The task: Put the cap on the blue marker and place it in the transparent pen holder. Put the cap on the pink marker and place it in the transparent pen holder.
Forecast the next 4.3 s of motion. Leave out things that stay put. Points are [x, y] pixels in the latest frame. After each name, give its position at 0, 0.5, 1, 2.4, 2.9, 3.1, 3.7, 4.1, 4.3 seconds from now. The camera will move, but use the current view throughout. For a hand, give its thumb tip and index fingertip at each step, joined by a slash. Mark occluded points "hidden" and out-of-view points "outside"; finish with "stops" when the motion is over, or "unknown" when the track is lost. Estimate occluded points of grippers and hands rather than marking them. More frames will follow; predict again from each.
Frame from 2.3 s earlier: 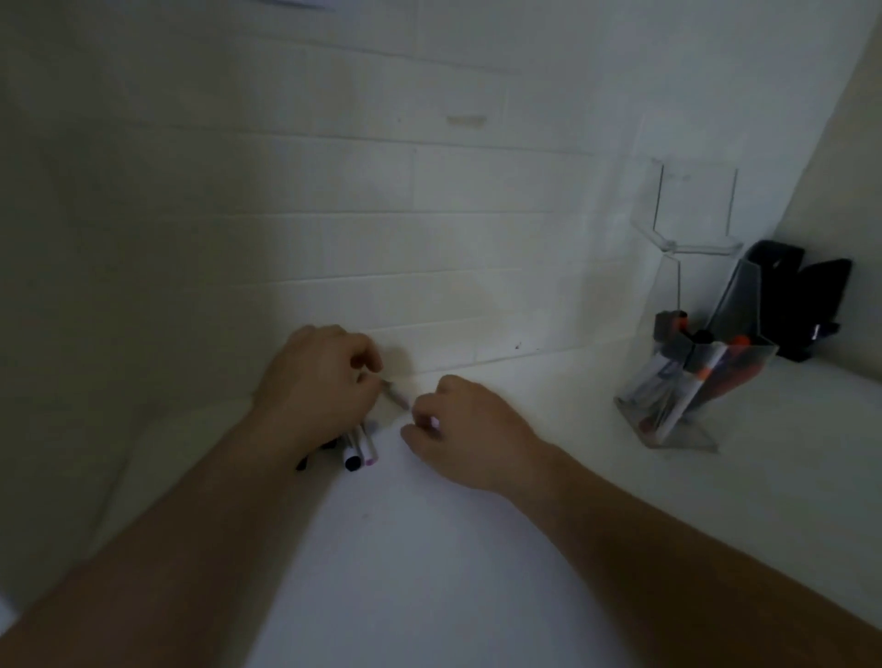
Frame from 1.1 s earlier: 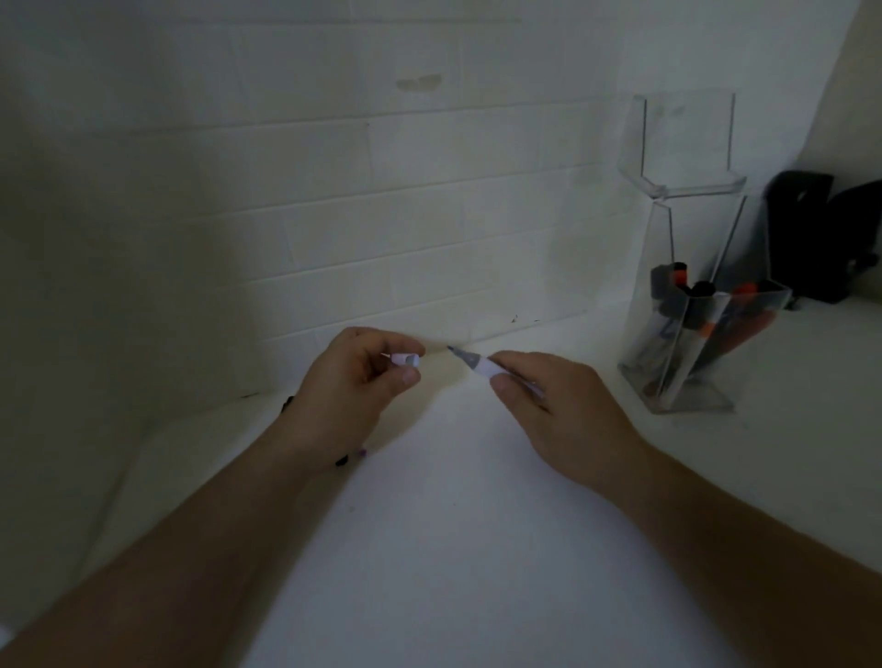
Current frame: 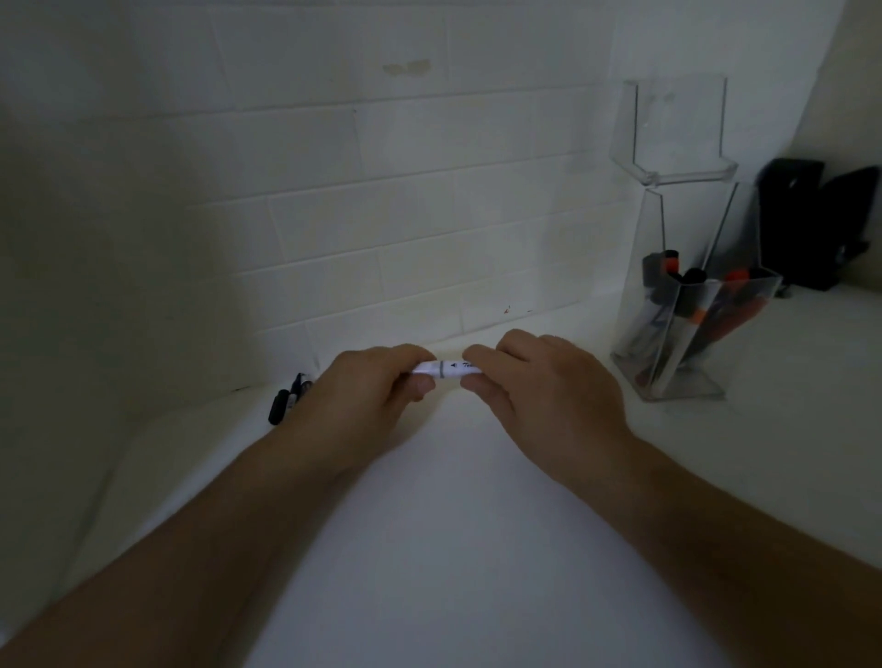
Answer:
blue marker with white barrel: [475, 368] [483, 373] [598, 237] hidden [671, 271] stops
white marker cap with blue end: [427, 368] [441, 373] [556, 210] hidden [673, 255] stops
thin pink and white marker: [330, 429] [330, 429] [330, 429] [330, 429] [310, 426] [330, 389] [439, 373] [463, 358] [461, 361]
left hand: [427, 373]/[442, 366] [440, 372]/[442, 382] [474, 400]/[481, 338] [498, 452]/[516, 451] [275, 327]/[298, 318] [303, 356]/[315, 350] [331, 400]/[314, 398] [387, 381]/[377, 376] [406, 376]/[413, 363]
right hand: [474, 375]/[475, 354] [477, 373]/[472, 354] [583, 245]/[577, 243] [671, 262]/[665, 218] [354, 423]/[338, 420] [354, 406]/[385, 426] [478, 381]/[466, 344] [502, 387]/[474, 364] [468, 355]/[470, 372]

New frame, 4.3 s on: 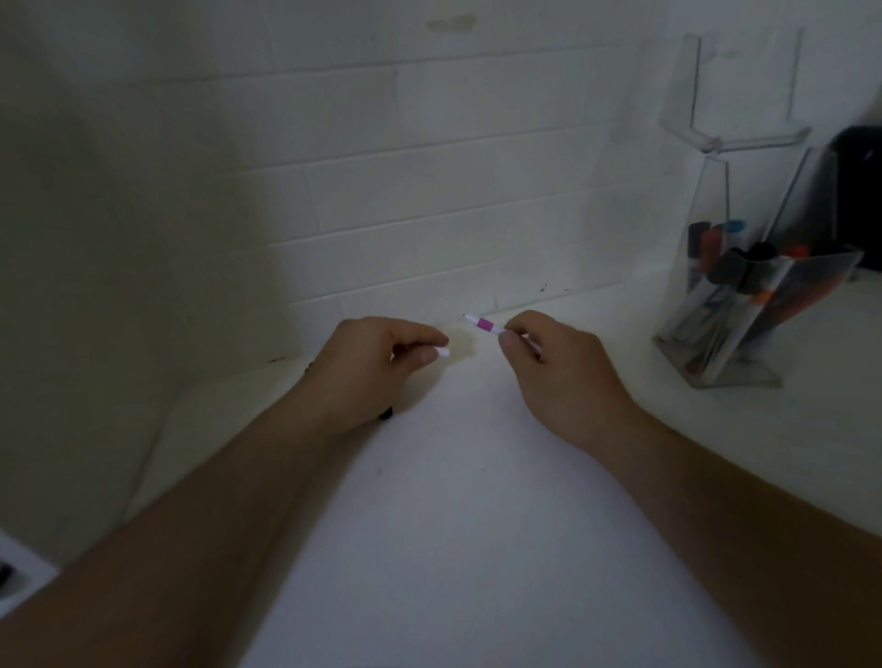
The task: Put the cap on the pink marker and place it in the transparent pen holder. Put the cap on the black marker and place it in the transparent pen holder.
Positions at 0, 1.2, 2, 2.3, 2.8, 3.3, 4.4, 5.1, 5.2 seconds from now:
thin pink and white marker: [504, 333] [483, 365] [714, 185] [837, 151] [840, 155] [789, 206] hidden hidden hidden
small white cap of the pink marker: [441, 353] [455, 361] [705, 136] [881, 79] outside hidden hidden hidden hidden
black marker with white barrel: [384, 410] [384, 410] [384, 410] [384, 410] [384, 410] [384, 410] [384, 410] [479, 349] [482, 350]
left hand: [441, 351]/[448, 338] [454, 356]/[453, 369] [525, 374]/[553, 309] [522, 391]/[558, 342] [524, 407]/[565, 373] [540, 428]/[579, 408] [372, 294]/[398, 288] [334, 407]/[359, 384] [337, 409]/[361, 388]
right hand: [505, 331]/[507, 349] [471, 355]/[491, 370] [694, 199]/[688, 105] [845, 119]/[875, 42] [863, 116]/outside [810, 167]/[798, 154] [452, 370]/[442, 344] [485, 363]/[505, 369] [483, 364]/[507, 370]

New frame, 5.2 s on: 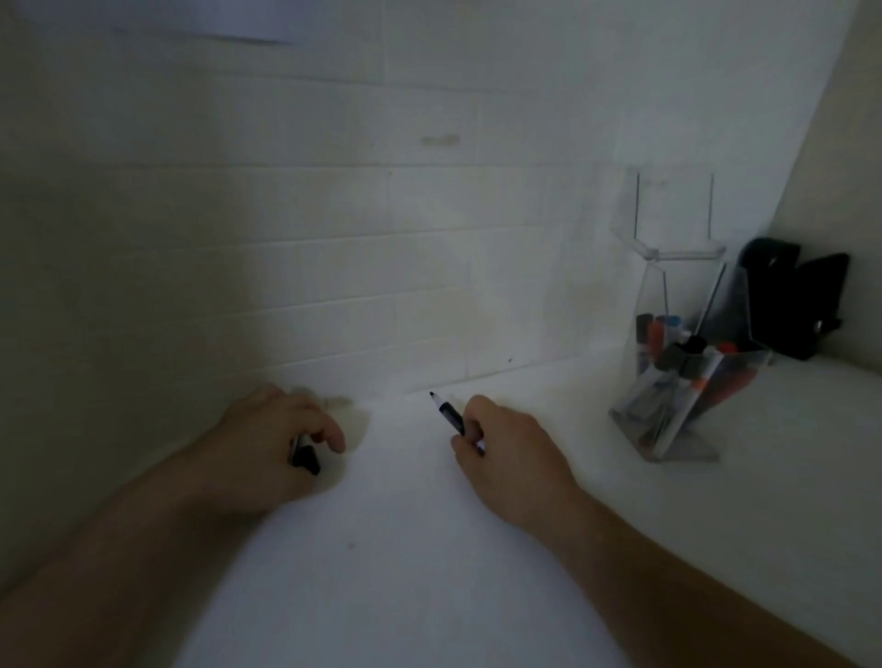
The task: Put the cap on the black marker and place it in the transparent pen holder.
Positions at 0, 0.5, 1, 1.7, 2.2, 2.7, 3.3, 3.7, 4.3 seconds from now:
black marker with white barrel: [462, 426] [466, 418] [455, 406] [439, 428] [483, 408] [479, 407] [473, 408] [454, 408] [437, 432]
thick black marker cap: [309, 460] [357, 415] [370, 401] [384, 403] [424, 465] [403, 434] [400, 420] [372, 395] [391, 418]
left hand: [313, 478]/[338, 455] [360, 416]/[377, 405] [356, 411]/[374, 388] [371, 421]/[367, 414] [440, 502]/[468, 480] [420, 446]/[401, 426] [411, 437]/[411, 412] [363, 392]/[365, 392] [399, 428]/[404, 409]
right hand: [458, 434]/[481, 441] [453, 418]/[458, 395] [457, 411]/[439, 382] [442, 433]/[422, 405] [489, 410]/[479, 403] [484, 410]/[467, 394] [478, 412]/[462, 393] [460, 409]/[441, 391] [440, 429]/[429, 416]

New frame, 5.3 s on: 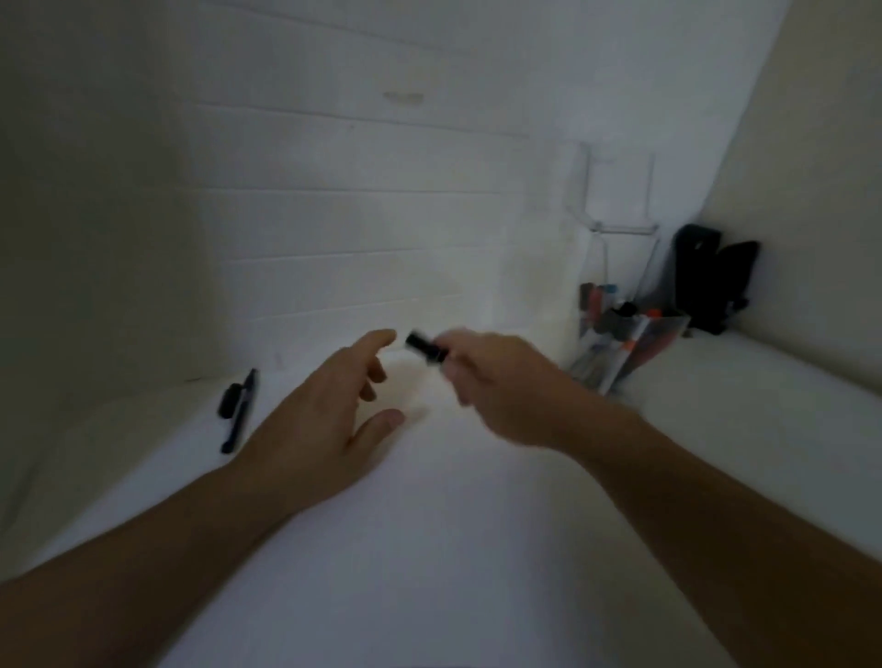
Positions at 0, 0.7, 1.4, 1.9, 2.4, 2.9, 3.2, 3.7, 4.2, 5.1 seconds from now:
black marker with white barrel: [455, 361] [622, 323] hidden hidden hidden hidden hidden hidden hidden hidden
thick black marker cap: [423, 346] [630, 301] hidden hidden hidden hidden hidden hidden hidden hidden
slim black marker: [240, 410] [240, 410] [240, 410] [426, 395] [438, 382] [424, 391] [422, 392] [405, 403] [408, 408] [636, 302]
black marker cap with clip: [229, 401] [229, 401] [229, 401] [233, 385] [327, 388] [333, 376] [346, 380] [355, 396] [380, 404] [645, 274]
left hand: [402, 417]/[396, 339] [403, 448]/[421, 435] [159, 325]/[173, 280] [258, 393]/[227, 405] [323, 378]/[347, 373] [336, 391]/[351, 368] [337, 387]/[353, 361] [353, 398]/[372, 385] [379, 401]/[392, 389] [521, 423]/[533, 413]
right hand: [442, 358]/[432, 359] [646, 301]/[629, 283] [216, 452]/[211, 403] [415, 402]/[438, 394] [443, 388]/[437, 385] [424, 392]/[415, 387] [422, 390]/[416, 388] [409, 405]/[404, 403] [398, 408]/[391, 405] [652, 285]/[635, 264]

